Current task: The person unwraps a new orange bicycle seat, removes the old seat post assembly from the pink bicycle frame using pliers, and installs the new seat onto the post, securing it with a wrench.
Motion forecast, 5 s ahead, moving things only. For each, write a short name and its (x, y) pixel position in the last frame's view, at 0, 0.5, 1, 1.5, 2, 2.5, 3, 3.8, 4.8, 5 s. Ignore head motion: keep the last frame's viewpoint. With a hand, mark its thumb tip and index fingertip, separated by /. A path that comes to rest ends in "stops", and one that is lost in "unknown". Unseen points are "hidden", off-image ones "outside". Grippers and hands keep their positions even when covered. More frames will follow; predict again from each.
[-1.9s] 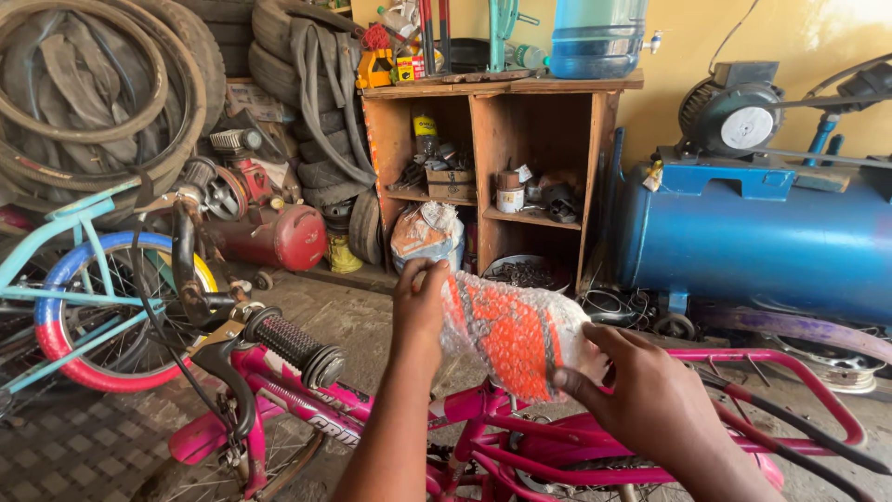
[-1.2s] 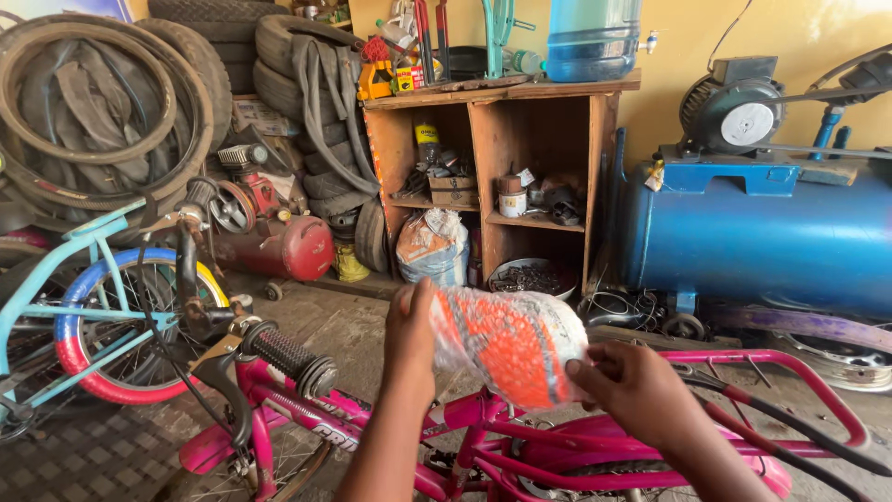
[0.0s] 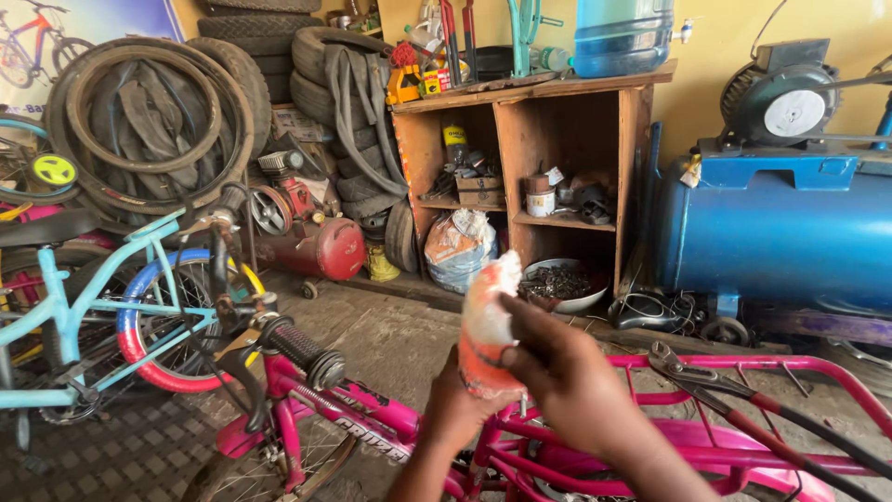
orange bubble-wrapped bicycle seat: (488, 329) (481, 329) (487, 325) (499, 310) (500, 310) (498, 309) (500, 311) stops
red and black handled pliers: (753, 411) (753, 411) (728, 395) (704, 375) (624, 334) (632, 318) (682, 312) (593, 341) (581, 375) (592, 347)
left hand: (521, 387)/(486, 341) (509, 401)/(488, 343) (511, 401)/(483, 337) (485, 372)/(479, 337) (485, 373)/(487, 347) (487, 373)/(487, 345) (485, 379)/(485, 349) (488, 374)/(486, 343) (483, 384)/(481, 348) (484, 383)/(482, 349)
right hand: (512, 355)/(509, 302) (534, 372)/(525, 321) (670, 447)/(688, 354) (734, 424)/(740, 372) (610, 421)/(627, 368) (611, 409)/(636, 365) (609, 411)/(643, 386) (585, 417)/(596, 382) (596, 435)/(612, 388) (567, 424)/(588, 378)

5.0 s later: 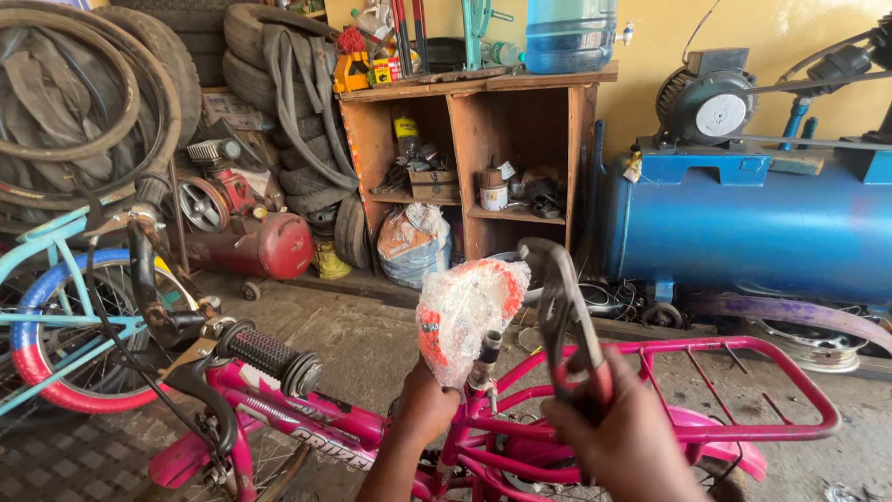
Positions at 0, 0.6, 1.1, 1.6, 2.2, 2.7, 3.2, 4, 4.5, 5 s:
orange bubble-wrapped bicycle seat: (467, 314) (464, 316) (479, 321) (470, 329) (484, 339) (490, 323) (509, 345) stops
red and black handled pliers: (571, 342) (684, 357) (704, 382) (704, 382) (704, 382) (704, 382) (717, 398) (709, 380) (833, 370) outside
pink bicycle: (456, 443) (456, 443) (456, 443) (456, 443) (456, 443) (458, 429) (447, 452) (466, 448) (524, 436) (646, 426)
left hand: (456, 383)/(453, 348) (458, 383)/(440, 344) (439, 347)/(455, 346) (433, 320)/(452, 341) (426, 294)/(442, 291) (435, 301)/(423, 291) (364, 311)/(300, 316) (34, 284)/(40, 331) (210, 250)/(200, 274) (413, 220)/(382, 250)
right hand: (544, 420)/(562, 372) (685, 394)/(715, 352) (492, 334)/(509, 267) (454, 334)/(480, 276) (488, 368)/(541, 304) (542, 329)/(567, 300) (613, 366)/(641, 325) (676, 389)/(678, 353) (804, 333)/(853, 330) outside

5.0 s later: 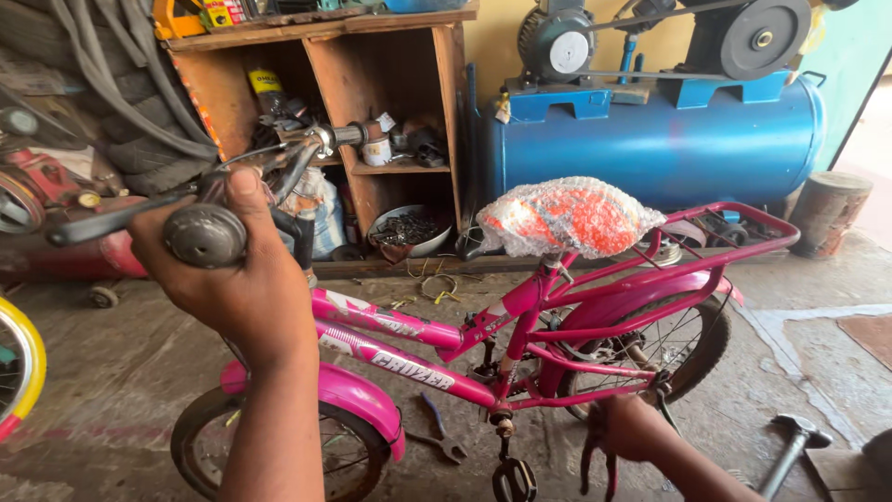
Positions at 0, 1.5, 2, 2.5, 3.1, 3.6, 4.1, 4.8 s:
orange bubble-wrapped bicycle seat: (569, 218) (590, 220) (614, 228) (608, 208) (596, 210) stops
red and black handled pliers: (599, 446) (643, 461) (643, 461) hidden hidden hidden hidden hidden
silver open-ended wrench: hidden outside outside (757, 443) (647, 301) (674, 284) (681, 270) (659, 256)
pink bicycle: (516, 349) (529, 335) (554, 339) (534, 329) (538, 338) (550, 352) (549, 323) (638, 375)
left hand: (241, 175)/(210, 217) (501, 254)/(507, 208) (522, 254)/(540, 205) (520, 244)/(539, 187) (494, 248)/(446, 188) (257, 249)/(189, 226) (196, 138)/(131, 99) (209, 200)/(150, 177)
right hand: (592, 429)/(603, 426) (622, 314)/(617, 306) unknown

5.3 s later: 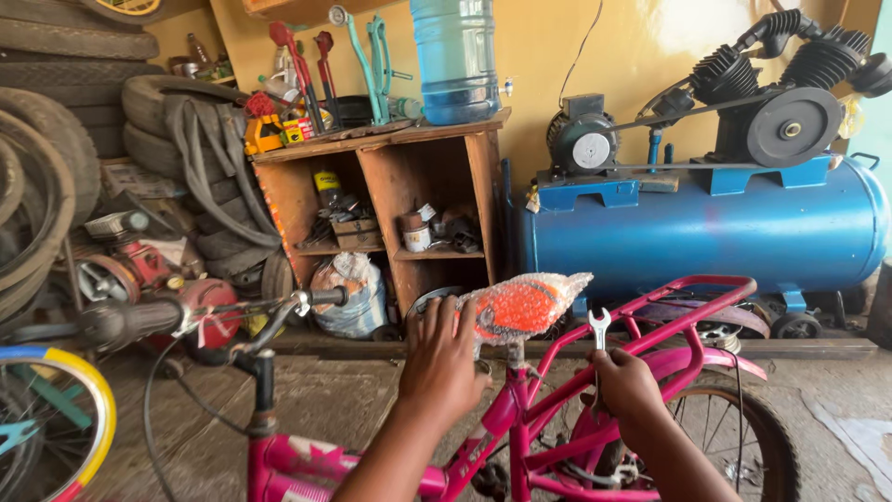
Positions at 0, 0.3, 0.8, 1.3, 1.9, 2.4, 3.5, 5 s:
orange bubble-wrapped bicycle seat: (519, 307) (518, 294) (521, 286) (527, 284) (532, 287) (528, 288) (526, 288) (533, 289)
silver open-ended wrench: (601, 346) (587, 339) (533, 335) (541, 324) (538, 325) (497, 346) (523, 333) (512, 343)
pink bicycle: (519, 439) (518, 400) (543, 385) (561, 380) stops
left hand: (486, 380)/(464, 298) (465, 326)/(480, 278) (450, 320)/(470, 276) (484, 334)/(471, 285) (477, 331)/(473, 294) (477, 333)/(483, 294) (466, 341)/(476, 272) (452, 322)/(482, 273)
right hand: (597, 352)/(587, 360) (585, 353)/(578, 358) (535, 350)/(524, 340) (540, 337)/(531, 330) (539, 337)/(521, 328) (491, 361)/(481, 357) (518, 346)/(512, 341) (501, 359)/(492, 365)

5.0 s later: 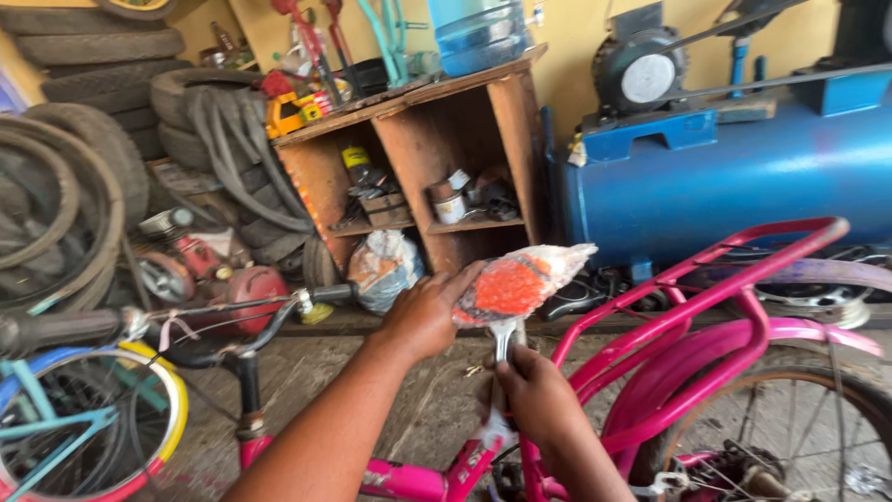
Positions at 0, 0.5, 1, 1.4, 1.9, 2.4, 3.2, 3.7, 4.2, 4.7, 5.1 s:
silver open-ended wrench: (502, 349) (521, 329) (524, 332) (503, 339) (530, 329) (543, 327) (530, 328) (536, 327) (524, 338) (516, 343) (525, 328)
right hand: (501, 362)/(492, 368) (534, 335)/(534, 330) (532, 335)/(528, 330) (502, 344)/(495, 337) (543, 333)/(536, 326) (555, 333)/(554, 330) (537, 334)/(538, 331) (550, 332)/(551, 330) (533, 345)/(529, 341) (517, 355)/(514, 351) (536, 334)/(537, 331)

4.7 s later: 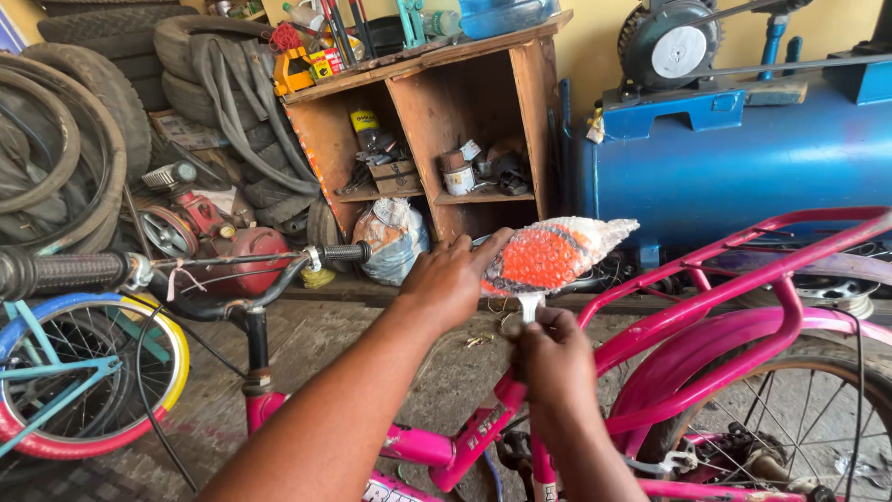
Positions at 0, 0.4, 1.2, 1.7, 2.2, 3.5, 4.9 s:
silver open-ended wrench: (530, 312) (539, 298) (531, 310) (554, 300) (548, 304) (543, 303) (717, 278)
left hand: (460, 272)/(503, 225) (454, 271)/(501, 225) (457, 273)/(501, 222) (457, 273)/(505, 223) (462, 274)/(506, 225) (460, 274)/(504, 225) (472, 298)/(498, 229)
right hand: (530, 325)/(527, 321) (551, 304)/(551, 301) (534, 320)/(534, 299) (571, 302)/(564, 300) (558, 311)/(558, 304) (555, 311)/(557, 302) (688, 286)/(698, 288)

